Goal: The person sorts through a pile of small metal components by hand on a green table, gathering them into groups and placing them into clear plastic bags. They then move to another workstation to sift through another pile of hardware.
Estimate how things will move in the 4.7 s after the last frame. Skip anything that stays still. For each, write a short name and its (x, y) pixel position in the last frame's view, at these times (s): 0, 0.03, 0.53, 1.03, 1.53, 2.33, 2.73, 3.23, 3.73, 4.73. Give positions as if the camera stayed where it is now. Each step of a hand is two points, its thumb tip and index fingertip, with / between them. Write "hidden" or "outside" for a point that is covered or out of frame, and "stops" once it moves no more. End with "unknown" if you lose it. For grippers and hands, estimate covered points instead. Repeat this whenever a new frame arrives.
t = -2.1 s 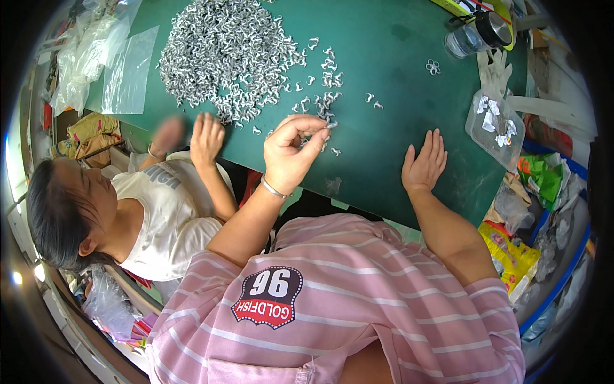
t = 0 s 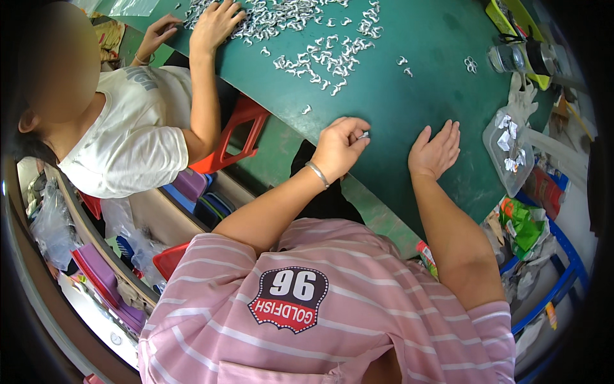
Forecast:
small curved metal component: (365, 135) (366, 135) (354, 126) (299, 151) (304, 173) (287, 121) (304, 109) (307, 101) (310, 91) (305, 97)
left hand: (366, 139)/(365, 131) (367, 140)/(366, 131) (346, 127)/(349, 123) (293, 151)/(297, 148) (289, 180)/(296, 168) (281, 118)/(285, 119) (298, 106)/(298, 104) (322, 90)/(317, 87) (306, 96)/(297, 84) (297, 102)/(293, 90)
right hand: (428, 128)/(451, 120) (428, 128)/(450, 121) (429, 125)/(451, 117) (431, 115)/(450, 110) (430, 117)/(450, 112) (428, 125)/(451, 118) stops

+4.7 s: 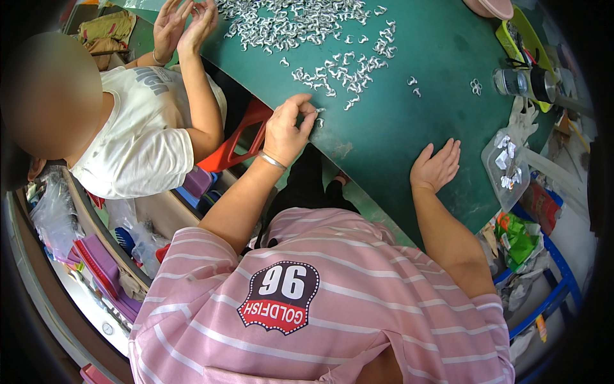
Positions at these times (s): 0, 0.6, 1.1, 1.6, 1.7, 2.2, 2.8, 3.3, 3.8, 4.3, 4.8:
left hand: (312, 114)/(309, 103) (327, 95)/(324, 72) (337, 80)/(334, 76) (327, 75)/(328, 67) (327, 73)/(327, 66) (328, 71)/(329, 65) (316, 74)/(321, 79) (325, 87)/(326, 92) (332, 99)/(330, 93) (334, 105)/(332, 95) (335, 106)/(333, 96)

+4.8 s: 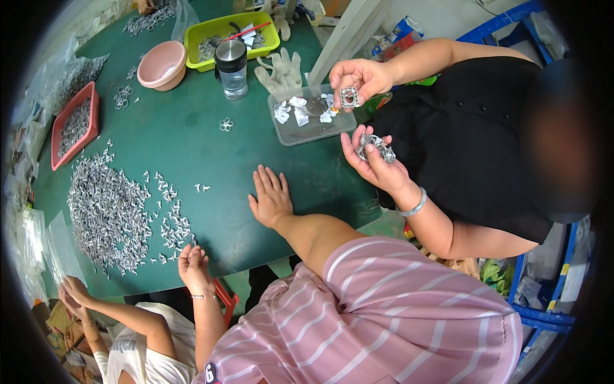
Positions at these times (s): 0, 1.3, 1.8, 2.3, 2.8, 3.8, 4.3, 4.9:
left hand: (194, 249)/(189, 245) (206, 265)/(204, 260) (218, 276)/(223, 280) (231, 284)/(231, 282) (239, 286)/(233, 282) (192, 245)/(184, 240) (140, 207)/(126, 205) (155, 197)/(140, 187)

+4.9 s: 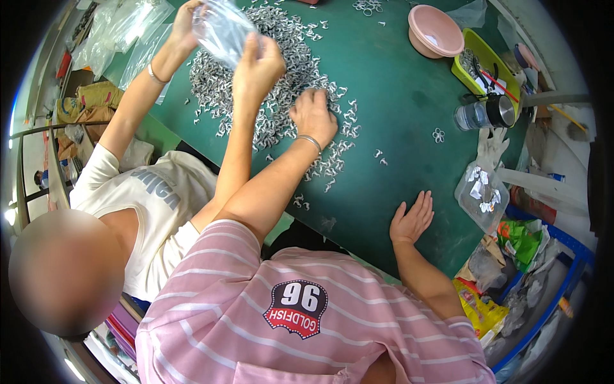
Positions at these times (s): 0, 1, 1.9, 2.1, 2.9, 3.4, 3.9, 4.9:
small curved metal component: hidden (356, 110) (397, 183) (395, 184) (354, 149) (339, 138) (341, 137) hidden
left hand: (328, 113)/(324, 91) (360, 112)/(359, 109) (392, 177)/(397, 173) (389, 177)/(394, 174) (349, 144)/(349, 143) (331, 133)/(332, 132) (332, 133)/(333, 134) (303, 35)/(304, 33)

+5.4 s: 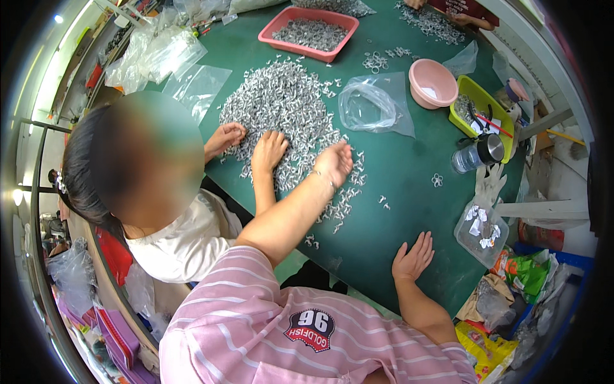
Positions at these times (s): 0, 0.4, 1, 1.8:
left hand: (340, 140)/(343, 143) (353, 202)/(366, 204) (364, 221)/(364, 224) (339, 260)/(340, 256)

